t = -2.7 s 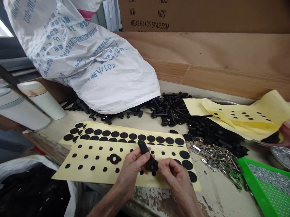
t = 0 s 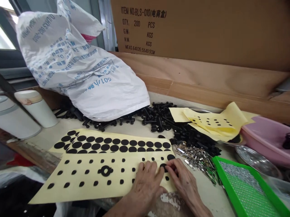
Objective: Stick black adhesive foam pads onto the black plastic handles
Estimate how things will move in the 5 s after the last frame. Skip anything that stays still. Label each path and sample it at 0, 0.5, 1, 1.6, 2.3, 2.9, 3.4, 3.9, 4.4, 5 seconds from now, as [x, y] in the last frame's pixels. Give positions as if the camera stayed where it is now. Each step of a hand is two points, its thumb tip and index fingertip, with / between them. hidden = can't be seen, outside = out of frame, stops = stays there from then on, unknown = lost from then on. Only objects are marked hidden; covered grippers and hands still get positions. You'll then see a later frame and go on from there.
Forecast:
yellow backing sheet with small black dots: [111, 175] [110, 176] [111, 174] [113, 174] [121, 171] stops
black plastic handle: hidden hidden hidden hidden hidden [148, 129] [144, 152] [140, 151] stops
round black foam pad: [164, 168] [164, 167] [164, 168] [166, 179] [169, 163] [161, 161] [154, 160] [151, 159] [145, 161] [145, 161]
left hand: [163, 190]/[162, 169] [170, 188]/[167, 167] [170, 188]/[167, 167] [165, 182]/[166, 174] [166, 161]/[166, 165] [154, 132]/[152, 131] [143, 156]/[146, 155] [141, 153]/[143, 150] [141, 155]/[143, 150] [140, 156]/[142, 150]
right hand: [169, 166]/[168, 167] [170, 168]/[169, 171] [169, 167]/[169, 172] [172, 175]/[175, 181] [175, 162]/[175, 169] unknown

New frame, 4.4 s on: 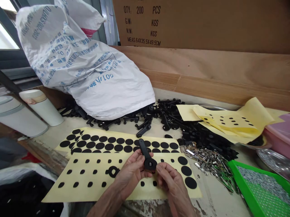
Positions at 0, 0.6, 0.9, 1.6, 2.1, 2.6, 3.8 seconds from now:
left hand: [145, 157]/[148, 151] [145, 158]/[147, 151] [145, 157]/[147, 151] [146, 157]/[149, 152] [150, 164]/[150, 154] [149, 161]/[148, 152] [148, 160]/[151, 156]
right hand: [157, 163]/[157, 173] [156, 163]/[155, 172] [156, 163]/[156, 173] [156, 162]/[156, 173] [158, 166]/[157, 171] [162, 167]/[156, 167] [156, 164]/[153, 162]

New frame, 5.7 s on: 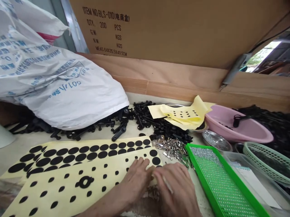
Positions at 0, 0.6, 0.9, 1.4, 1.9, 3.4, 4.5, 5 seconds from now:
yellow backing sheet with small black dots: [93, 184] [93, 184] [92, 185] [92, 185] [98, 164] [105, 166] stops
black plastic handle: hidden hidden hidden hidden hidden [121, 145] [118, 161] [118, 160]
round black foam pad: hidden [157, 169] [157, 169] [157, 168] [157, 176] hidden [120, 166] [119, 166]
left hand: [151, 179]/[155, 172] [158, 182]/[158, 167] [158, 182]/[159, 168] [158, 182]/[159, 169] [157, 188]/[156, 171] [118, 142]/[120, 146] [117, 154]/[118, 160] [117, 154]/[118, 158]
right hand: [161, 181]/[158, 174] [164, 168]/[161, 169] [164, 169]/[163, 172] [163, 169]/[163, 174] [164, 177]/[165, 183] unknown

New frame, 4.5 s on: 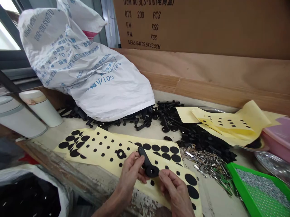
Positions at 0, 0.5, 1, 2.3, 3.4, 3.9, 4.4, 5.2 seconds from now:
yellow backing sheet with small black dots: [130, 163] [130, 163] [130, 163] [130, 163] [130, 163] [130, 163] [120, 168] [117, 166]
black plastic handle: [146, 162] [146, 161] [146, 160] [145, 160] [145, 160] [125, 163] hidden hidden
round black foam pad: [153, 171] [152, 171] [152, 170] [150, 170] [151, 170] [129, 176] hidden hidden
round black foam pad: [193, 192] [193, 192] [193, 192] [193, 192] [193, 192] [193, 192] [193, 192] [185, 179]
left hand: [146, 155]/[146, 161] [146, 154]/[145, 159] [144, 154]/[146, 159] [143, 154]/[146, 158] [149, 163]/[148, 158] [136, 169]/[133, 158] unknown
right hand: [160, 170]/[159, 181] [159, 169]/[159, 180] [158, 168]/[158, 179] [156, 169]/[157, 180] [163, 167]/[158, 168] [148, 181]/[145, 179] [186, 184]/[182, 177] [190, 184]/[184, 178]

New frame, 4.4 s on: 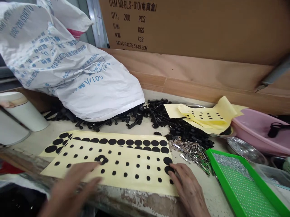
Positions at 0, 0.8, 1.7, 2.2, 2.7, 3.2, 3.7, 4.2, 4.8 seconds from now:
black plastic handle: hidden hidden hidden hidden [139, 127] [139, 158] [130, 156] stops
round black foam pad: [169, 171] [172, 164] [174, 168] [175, 158] [168, 148] [159, 136] [140, 139] [128, 155] [127, 155]
right hand: [173, 171]/[170, 166] [176, 170]/[172, 166] [178, 174]/[174, 172] [174, 165]/[174, 172] unknown

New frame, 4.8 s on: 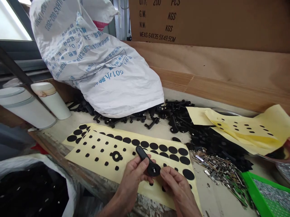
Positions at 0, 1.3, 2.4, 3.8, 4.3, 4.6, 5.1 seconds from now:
black plastic handle: [147, 160] [147, 159] [144, 161] [141, 164] [125, 175] hidden hidden
round black foam pad: [154, 170] [153, 169] [152, 170] [147, 173] [128, 188] hidden hidden
left hand: [149, 157]/[152, 157] [148, 157]/[152, 156] [152, 164]/[150, 157] [146, 166]/[149, 161] [130, 183]/[133, 169] unknown
right hand: [161, 168]/[160, 179] [160, 167]/[159, 178] [159, 170]/[158, 179] [150, 180]/[148, 166] [159, 177]/[154, 180] [199, 178]/[194, 172] [198, 176]/[195, 176]

